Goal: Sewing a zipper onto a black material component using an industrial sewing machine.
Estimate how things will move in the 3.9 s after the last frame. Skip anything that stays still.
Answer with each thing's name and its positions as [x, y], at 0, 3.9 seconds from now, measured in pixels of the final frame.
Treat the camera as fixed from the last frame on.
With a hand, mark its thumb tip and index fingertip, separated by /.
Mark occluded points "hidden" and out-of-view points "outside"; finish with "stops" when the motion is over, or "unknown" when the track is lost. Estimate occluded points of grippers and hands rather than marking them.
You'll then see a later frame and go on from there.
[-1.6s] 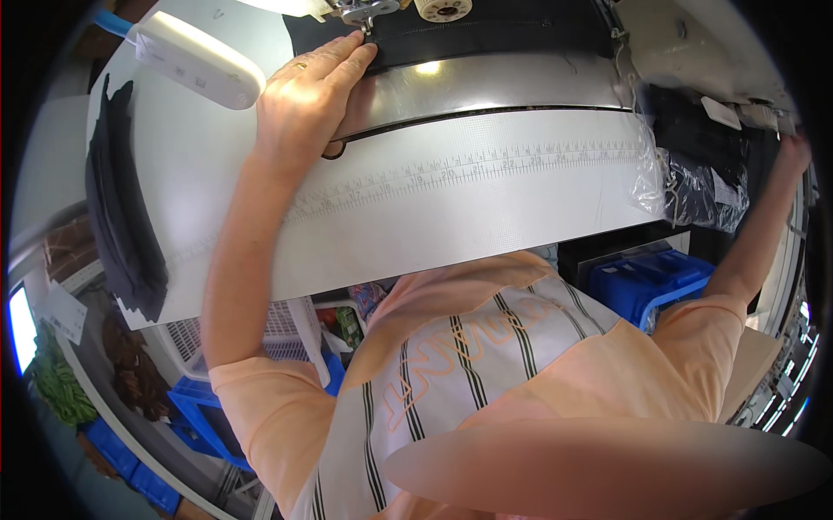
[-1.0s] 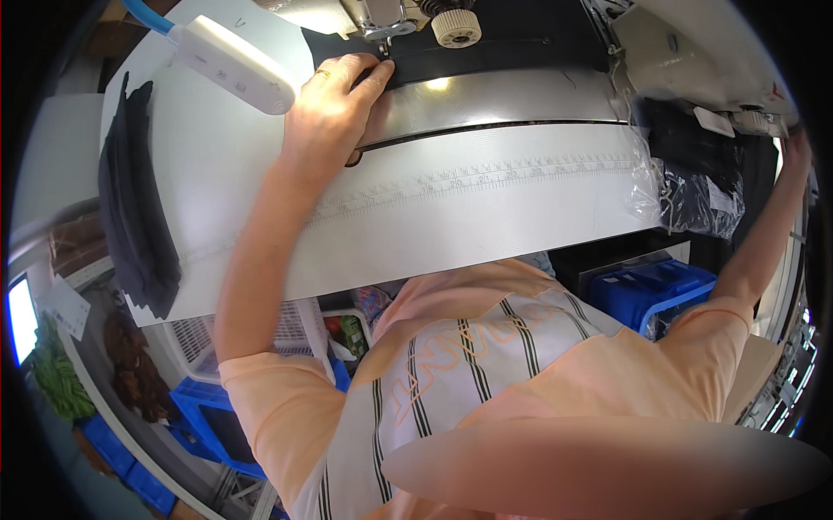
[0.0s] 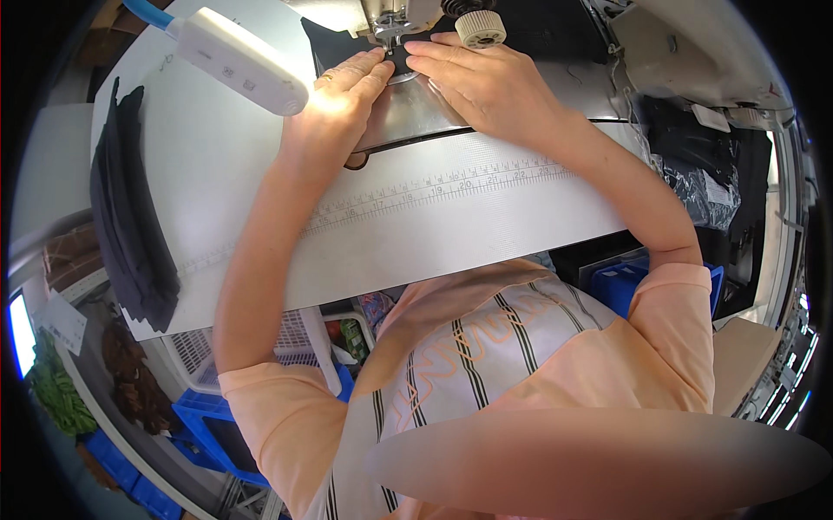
black fabric panel with sewn zipper: [521, 36] [482, 149]
left hand: [374, 86]/[384, 66] [417, 128]/[398, 77]
right hand: [433, 84]/[417, 63] [659, 99]/[647, 61]

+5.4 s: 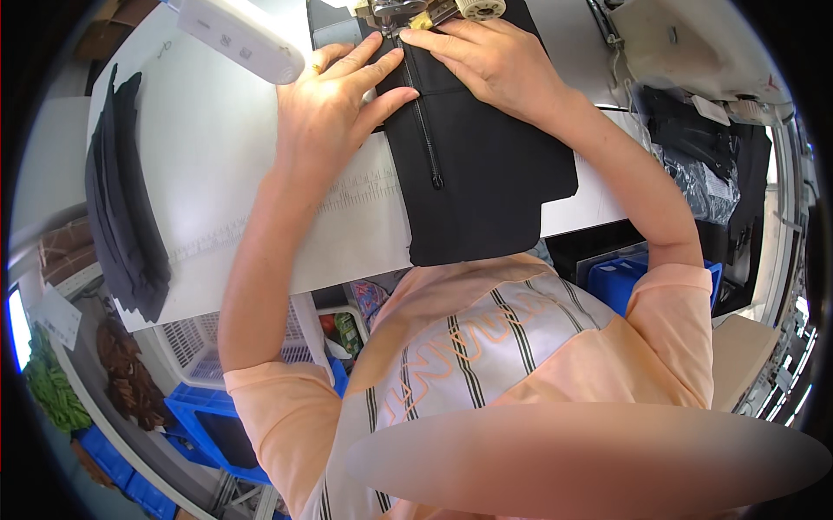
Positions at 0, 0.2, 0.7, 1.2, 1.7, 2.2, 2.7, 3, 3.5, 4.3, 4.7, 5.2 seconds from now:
black fabric panel with sewn zipper: [471, 136] [464, 126] [472, 110] [477, 117] [473, 133] [470, 129] [477, 122] [473, 113] [476, 107] [464, 59] [453, 39] [443, 58]
left hand: [404, 97]/[393, 56] [387, 160]/[372, 93] [440, 203]/[443, 176] [452, 190]/[422, 180] [418, 239]/[447, 195] [435, 249]/[449, 201] [407, 167]/[403, 133] [400, 142]/[393, 106] [396, 137]/[390, 99] [397, 110]/[397, 68] [405, 119]/[397, 77] [399, 92]/[393, 60]
right hand: [444, 57]/[407, 31] [494, 185]/[469, 134] [525, 233]/[537, 209] [504, 241]/[495, 189] [482, 133]/[456, 109] [478, 160]/[433, 139] [479, 204]/[440, 187] [480, 206]/[443, 189] [478, 198]/[440, 181] [457, 123]/[419, 110] [449, 88]/[415, 74] [474, 20]/[453, 37]

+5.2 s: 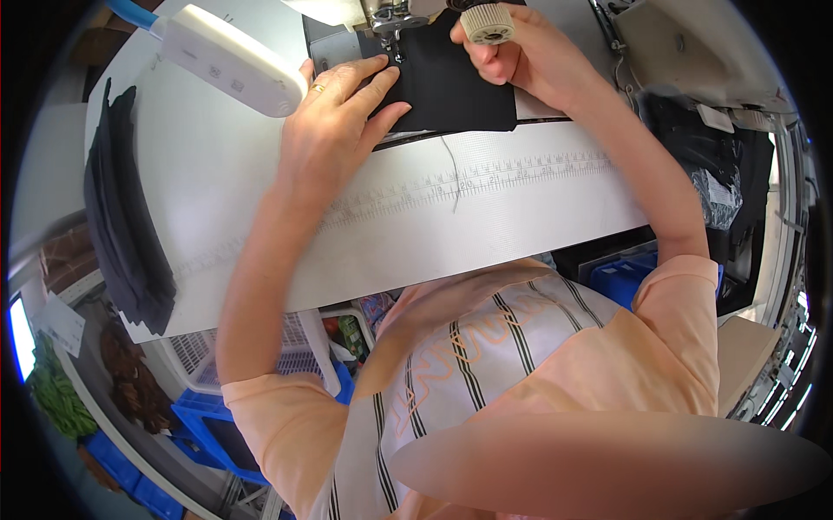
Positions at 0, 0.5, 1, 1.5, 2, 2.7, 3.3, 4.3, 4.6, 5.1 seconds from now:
black fabric panel with sewn zipper: [442, 71] [435, 53] [442, 50] [457, 50] [484, 104] [482, 117] [471, 110] [463, 115] [469, 116] [456, 116]
left hand: [398, 107]/[391, 75] [399, 102]/[392, 74] [396, 98]/[392, 71] [392, 89]/[396, 60] [334, 86]/[348, 60] [404, 120]/[394, 77] [400, 112]/[394, 71] [386, 102]/[389, 65] [393, 104]/[391, 69] [353, 66]/[344, 52]
right hand: [474, 32]/[452, 50] [425, 79]/[408, 58] [422, 76]/[405, 54] outside [594, 107]/[610, 116] [401, 48]/[411, 41] [444, 75]/[413, 56] [440, 64]/[430, 41] [442, 68]/[432, 45] [443, 69]/[433, 47]

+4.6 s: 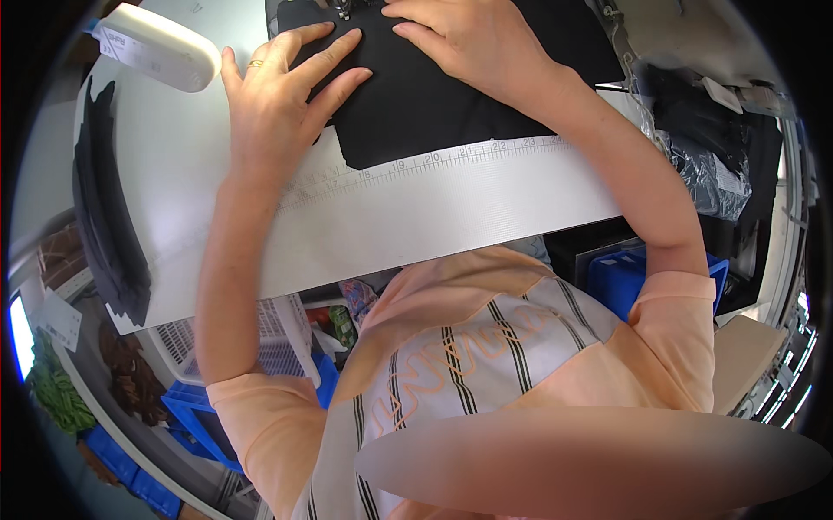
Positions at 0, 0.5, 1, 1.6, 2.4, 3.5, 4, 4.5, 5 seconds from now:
black fabric panel with sewn zipper: [442, 84] [428, 85] [436, 81] [441, 70] [430, 215] [465, 297] [451, 295] [451, 291] [224, 306]
metal thread snips: outside outside outside outside outside [555, 25] [408, 137] [396, 127] [565, 4]
left hand: [358, 76]/[355, 38] [313, 38]/[304, 24] [310, 21]/[305, 25] [362, 74]/[350, 38] [395, 125]/[413, 66] [435, 198]/[454, 177] [413, 222]/[415, 212] [408, 222]/[406, 217] [216, 403]/[208, 391]
right hand: [409, 32]/[399, 9] [410, 33]/[399, 11] [410, 32]/[401, 13] [410, 37]/[389, 23] [489, 196]/[503, 209] [584, 47]/[569, 13] [441, 148]/[420, 107] [436, 138]/[410, 103] [576, 18]/outside

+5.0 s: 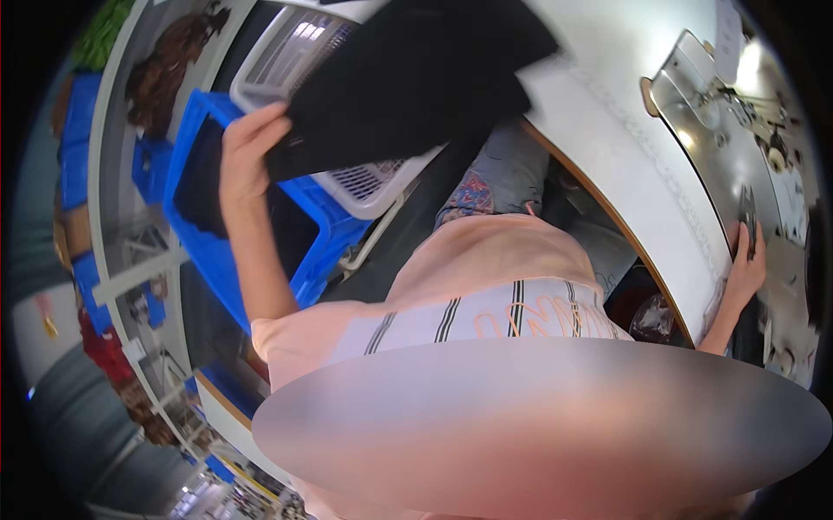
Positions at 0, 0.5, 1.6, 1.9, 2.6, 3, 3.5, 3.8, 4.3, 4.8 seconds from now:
black fabric panel with sewn zipper: [410, 78] [261, 213] hidden hidden hidden hidden hidden hidden hidden hidden
metal thread snips: [747, 216] [771, 198] [773, 226] stops
black fabric panel with slot: hidden hidden outside [535, 17] [592, 14] [592, 24] stops
black rectangular fabric strip: hidden hidden hidden hidden hidden [739, 399] [758, 333] [670, 195] [656, 202] [653, 203]
left hand: [281, 124]/[287, 108] [248, 236]/[244, 233] outside [518, 69]/[545, 54] [617, 85]/[636, 65] [596, 88]/[619, 74] [618, 108]/[649, 100] [606, 178]/[638, 153] [600, 162]/[619, 162] [600, 165]/[616, 167]
right hand: [746, 227]/[756, 221] [767, 207]/[776, 198] [699, 244]/[715, 230] [731, 328]/[744, 325] [746, 395]/[747, 405] [736, 403]/[735, 411] [760, 369]/[767, 363] [651, 183]/[664, 171] [677, 261]/[677, 258] [676, 255]/[684, 249]

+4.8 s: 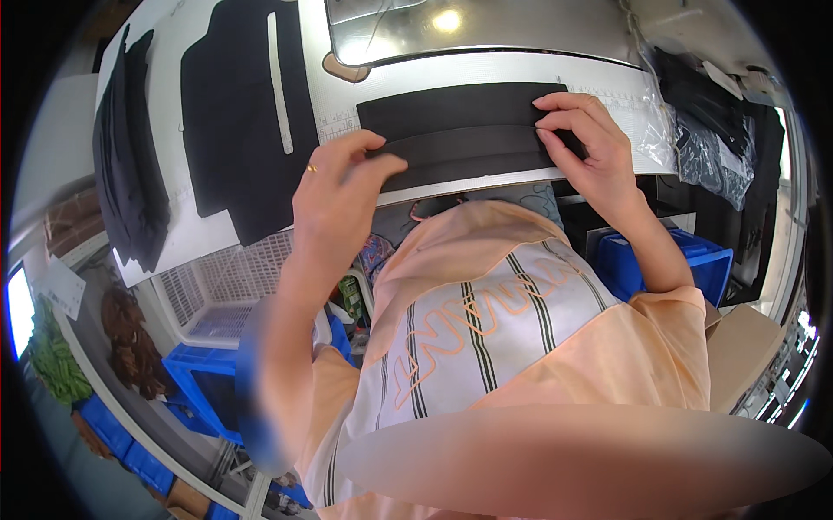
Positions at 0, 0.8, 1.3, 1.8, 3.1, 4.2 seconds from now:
black rectangular fabric strip: [462, 134] [462, 137] [421, 120] [437, 112] [484, 102] [484, 99]
black zipper: hidden hidden [691, 104] [652, 211] [475, 112] [471, 108]
left hand: [384, 174]/[395, 159] [393, 170]/[367, 139] [383, 93]/[381, 48] [400, 91]/[394, 50] [348, 15]/outside [413, 72]/[417, 45]
right hand: [544, 135]/[544, 124] [546, 196]/[549, 195] [722, 138]/[723, 127] [653, 180]/[652, 161] [483, 66]/[452, 47] [466, 54]/[441, 37]

